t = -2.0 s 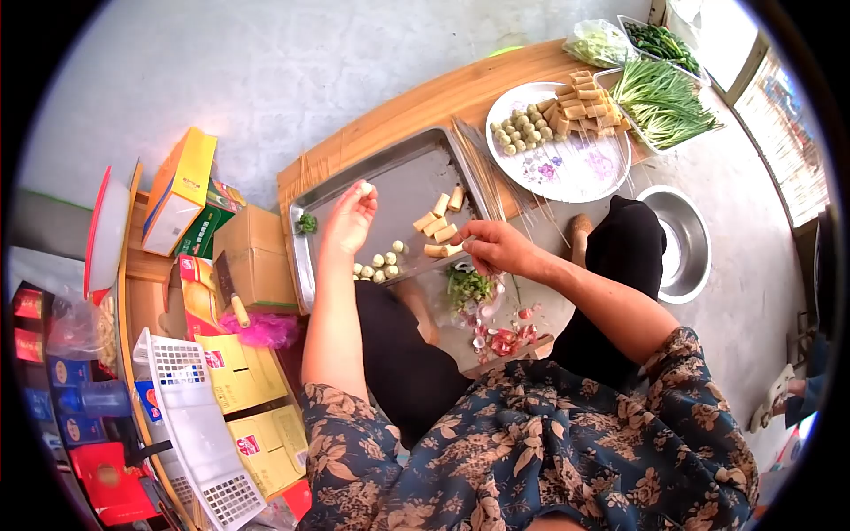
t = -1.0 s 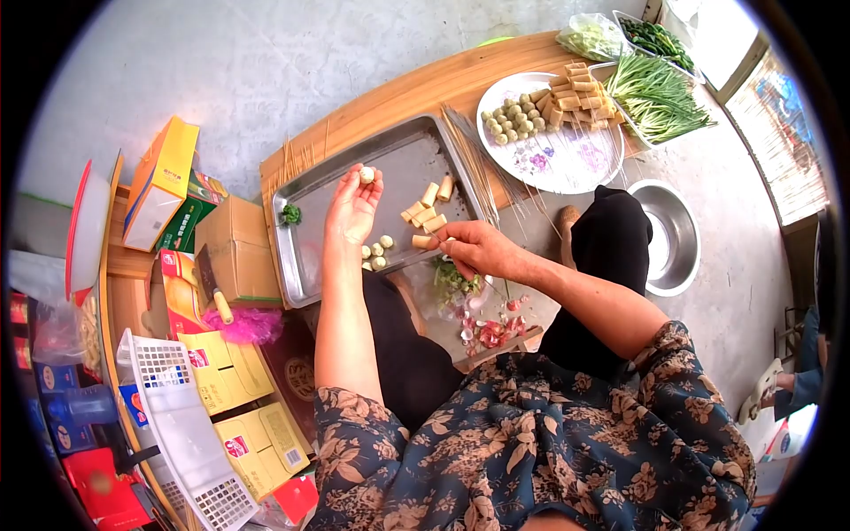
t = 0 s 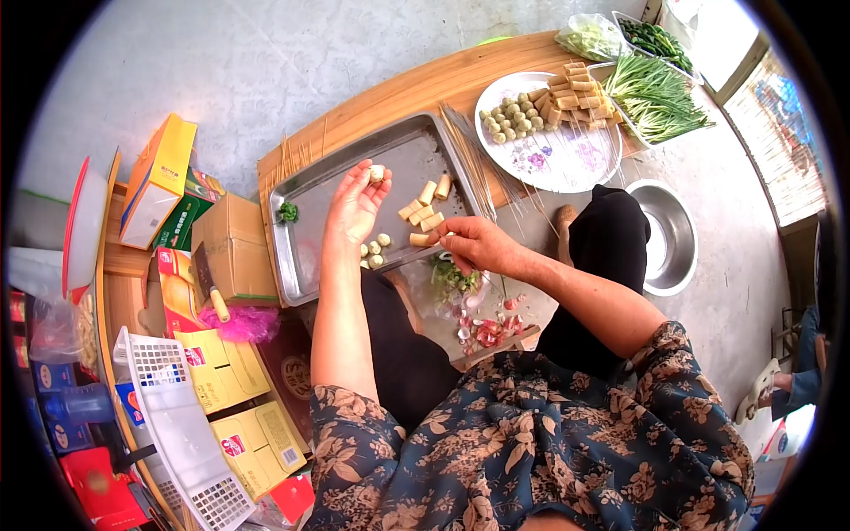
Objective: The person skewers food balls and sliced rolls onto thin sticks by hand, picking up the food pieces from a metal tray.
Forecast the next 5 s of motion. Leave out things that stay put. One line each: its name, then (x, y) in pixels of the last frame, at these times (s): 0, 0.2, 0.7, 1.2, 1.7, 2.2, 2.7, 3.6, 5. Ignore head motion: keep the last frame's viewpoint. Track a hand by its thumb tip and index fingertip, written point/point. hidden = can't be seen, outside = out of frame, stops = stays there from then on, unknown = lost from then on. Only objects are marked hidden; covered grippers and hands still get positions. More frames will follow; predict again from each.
thin bamboo skewer: (417, 212) (417, 213) (423, 208) (440, 203) (441, 206) (428, 222) (427, 222) (428, 221) (422, 214)
pale green food ball: (376, 173) (378, 173) (395, 179) (421, 180) (424, 185) (409, 204) (409, 205) (411, 203) (407, 196)
pale green food ball: hidden hidden hidden hidden hidden (368, 172) (371, 172) (377, 172) (397, 183)
left hand: (366, 172)/(370, 164) (367, 172)/(372, 163) (385, 176)/(390, 166) (396, 191)/(393, 184) (385, 241)/(384, 230) (355, 170)/(362, 168) (360, 170)/(365, 168) (368, 172)/(371, 167) (383, 172)/(406, 170)
right hand: (446, 243)/(435, 248) (445, 241)/(435, 246) (443, 232)/(435, 238) (450, 218)/(443, 225) (454, 222)/(442, 228) (445, 241)/(440, 249) (446, 241)/(439, 248) (446, 239)/(440, 247) (435, 232)/(431, 238)

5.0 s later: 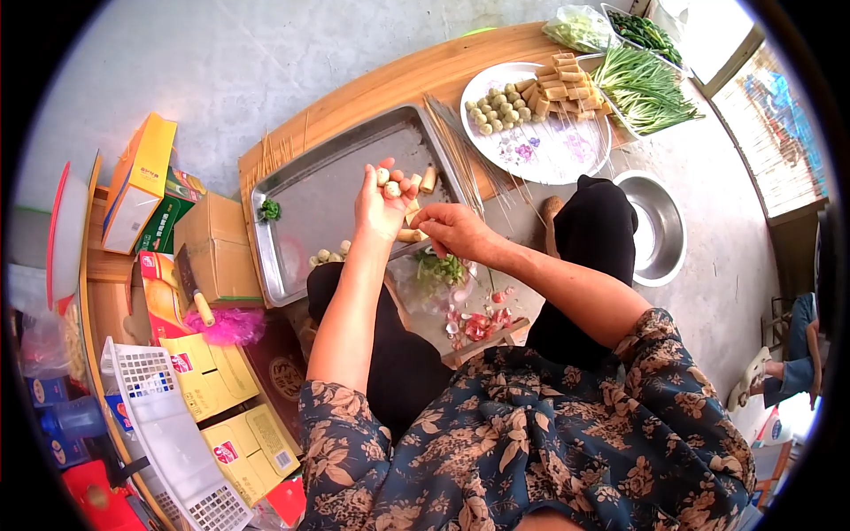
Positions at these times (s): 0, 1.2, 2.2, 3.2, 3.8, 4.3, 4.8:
thin bamboo skewer: (408, 208) (419, 207) (415, 224) stops
pale green food ball: (392, 190) (408, 192) (403, 212) stops
pale green food ball: (381, 177) (396, 180) (391, 200) stops
left hand: (366, 166)/(391, 163) (371, 242)/(367, 233) (349, 176)/(353, 177) (350, 176)/(352, 177) (352, 175)/(353, 176) (358, 176)/(356, 175) (364, 176)/(363, 174)
right hand: (422, 227)/(418, 233) (432, 222)/(425, 228) (429, 239)/(430, 250) (430, 238)/(427, 247) (429, 240)/(429, 250) (431, 240)/(430, 248) (430, 237)/(424, 244)

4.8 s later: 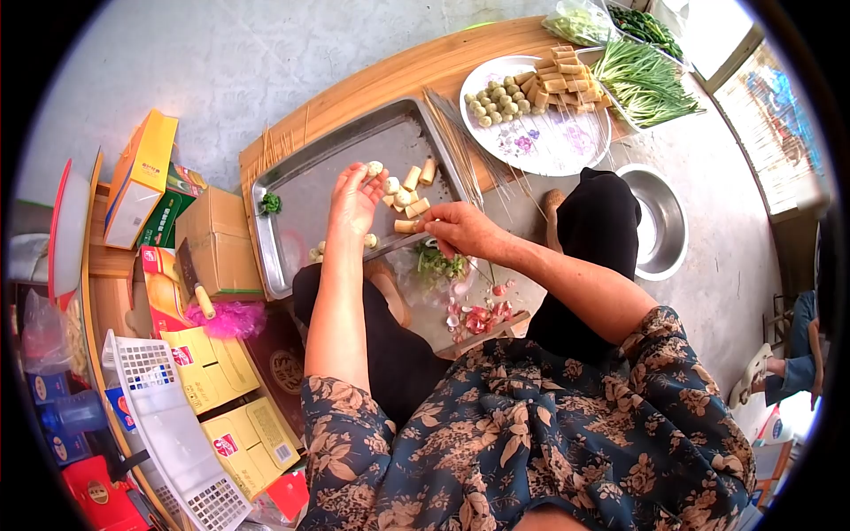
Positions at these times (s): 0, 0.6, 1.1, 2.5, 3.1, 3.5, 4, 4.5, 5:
thin bamboo skewer: (412, 211) (424, 195) (431, 194) (403, 212) (405, 211) stops
pale green food ball: (402, 198) (414, 183) (420, 181) (392, 202) (392, 200) (394, 200) (394, 200) (383, 187) (386, 186)
pale green food ball: (392, 185) (405, 172) (411, 170) (379, 191) (379, 188) (380, 188) (382, 189) (374, 180) (376, 180)
pale green food ball: (375, 169) (395, 164) (404, 161) (369, 183) (369, 181) stops
pale green food ball: hidden hidden hidden (342, 167) (350, 165) (351, 165) (357, 166) (363, 168) (365, 170)
left hand: (363, 167)/(361, 165) (375, 174)/(376, 175) (374, 236)/(368, 230) (329, 168)/(340, 163) (336, 166)/(348, 161) (339, 166)/(349, 161) (345, 167)/(353, 163) (351, 168)/(359, 164) (357, 169)/(366, 165)
right hand: (428, 227)/(422, 234) (434, 213)/(430, 220) (435, 214)/(432, 218) (422, 229)/(419, 239) (423, 228)/(419, 238) (423, 227)/(419, 238) (423, 226)/(417, 234) stops

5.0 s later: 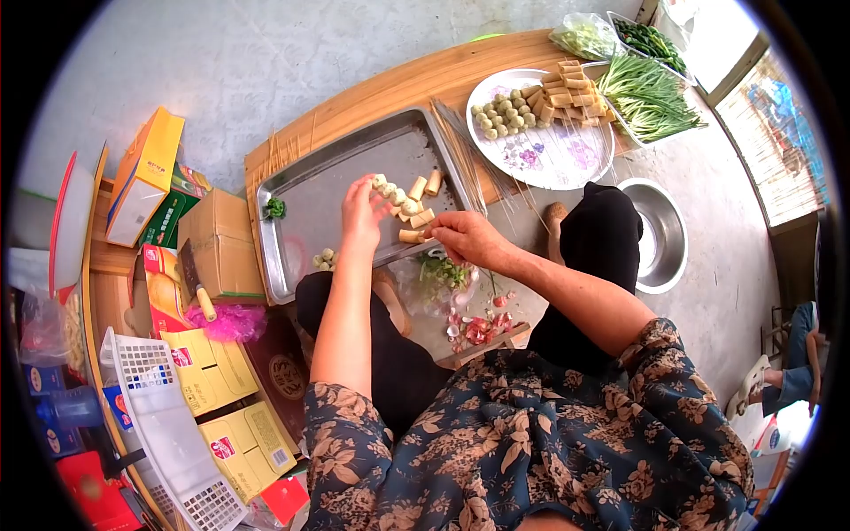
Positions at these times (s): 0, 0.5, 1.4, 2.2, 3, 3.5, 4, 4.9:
thin bamboo skewer: (413, 215) (433, 216) (436, 228) (438, 236) hidden hidden (457, 239) (465, 198)
pale green food ball: (397, 196) (421, 205) (420, 224) hidden hidden hidden hidden hidden
left hand: (368, 178)/(377, 175) (442, 211)/(427, 183) (435, 226)/(422, 218) (438, 230)/(428, 225) (430, 239)/(430, 238) (430, 230)/(427, 230) (410, 227)/(403, 223) (432, 227)/(423, 221)
right hand: (436, 232)/(431, 240) (444, 223)/(440, 234) (446, 233)/(448, 247) (446, 245)/(446, 258) (441, 249)/(443, 250) (449, 250)/(453, 253) (482, 248)/(486, 250) (484, 211)/(485, 220)

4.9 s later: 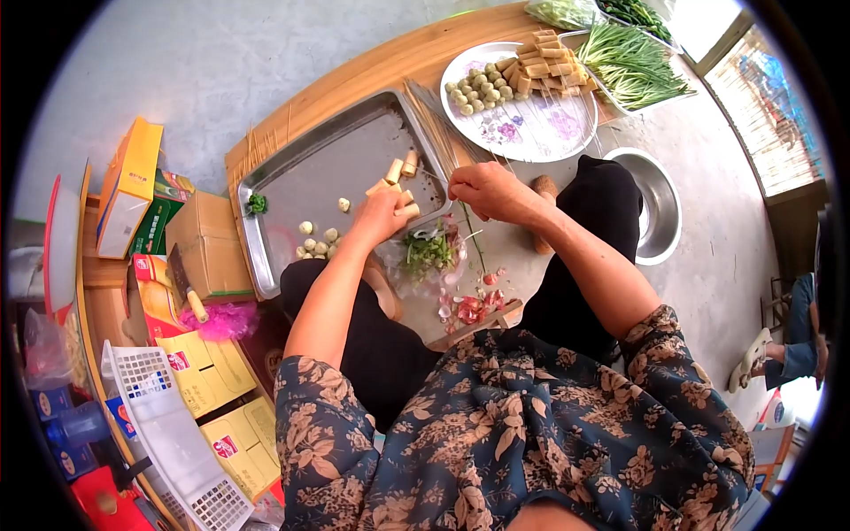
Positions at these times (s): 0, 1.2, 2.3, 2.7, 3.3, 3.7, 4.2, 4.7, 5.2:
thin bamboo skewer: (436, 177) (401, 179) (405, 179) (412, 174) (418, 177) (414, 183) stops
tan sliced roll: (409, 211) (349, 156) (379, 161) (381, 150) (386, 154) (381, 164) stops
tan sliced roll: (385, 193) (385, 193) (385, 193) (390, 189) (396, 185) (361, 160) (363, 160) stops
left hand: (409, 209)/(399, 203) (338, 158)/(352, 160) (365, 163)/(378, 168) (397, 196)/(395, 191) (401, 195)/(396, 192) (354, 162)/(364, 163) (354, 161)/(363, 162) (353, 160)/(363, 160) (361, 159)/(368, 157)
right hand: (457, 189)/(459, 198) (434, 196)/(430, 203) (433, 196)/(432, 203) (437, 187)/(436, 195) (443, 192)/(442, 199) (438, 196)/(437, 204) stops

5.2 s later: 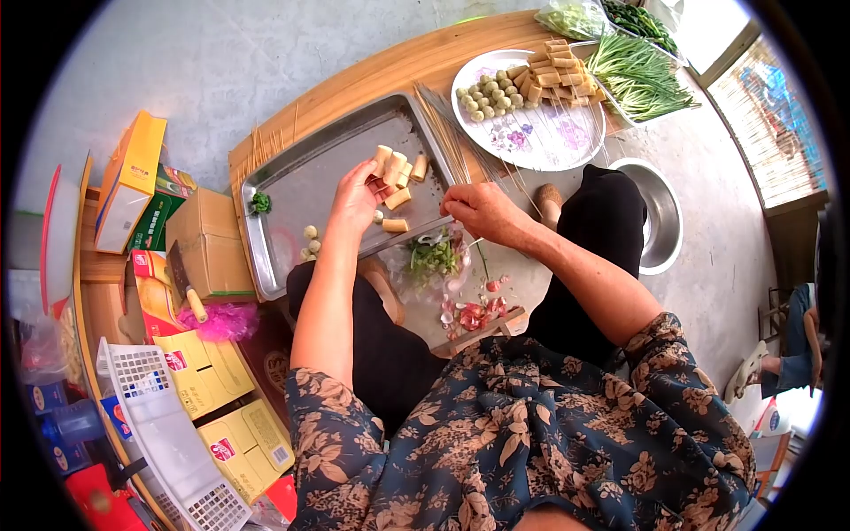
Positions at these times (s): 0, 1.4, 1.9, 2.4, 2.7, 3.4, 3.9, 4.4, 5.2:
tan sliced roll: (394, 167) (410, 169) (414, 172) (406, 181) (407, 182) (407, 182) (407, 181) (417, 170) (405, 187)
tan sliced roll: (380, 161) (402, 160) (405, 165) (396, 174) (397, 175) (397, 175) (397, 174) (407, 163) (392, 180)
tan sliced roll: (397, 198) (405, 195) (389, 164) (376, 165) (378, 164) (387, 166) (392, 169) (411, 159) (389, 177)
tan sliced roll: (394, 224) (394, 224) (394, 224) (394, 224) (394, 224) (394, 224) (394, 224) (402, 225) (365, 173)
left hand: (372, 162)/(379, 160) (400, 207)/(399, 192) (380, 170)/(381, 165) (364, 165)/(370, 163) (365, 164)/(372, 163) (377, 165)/(380, 163) (381, 165)/(389, 160) (402, 223)/(397, 216) (355, 170)/(363, 171)

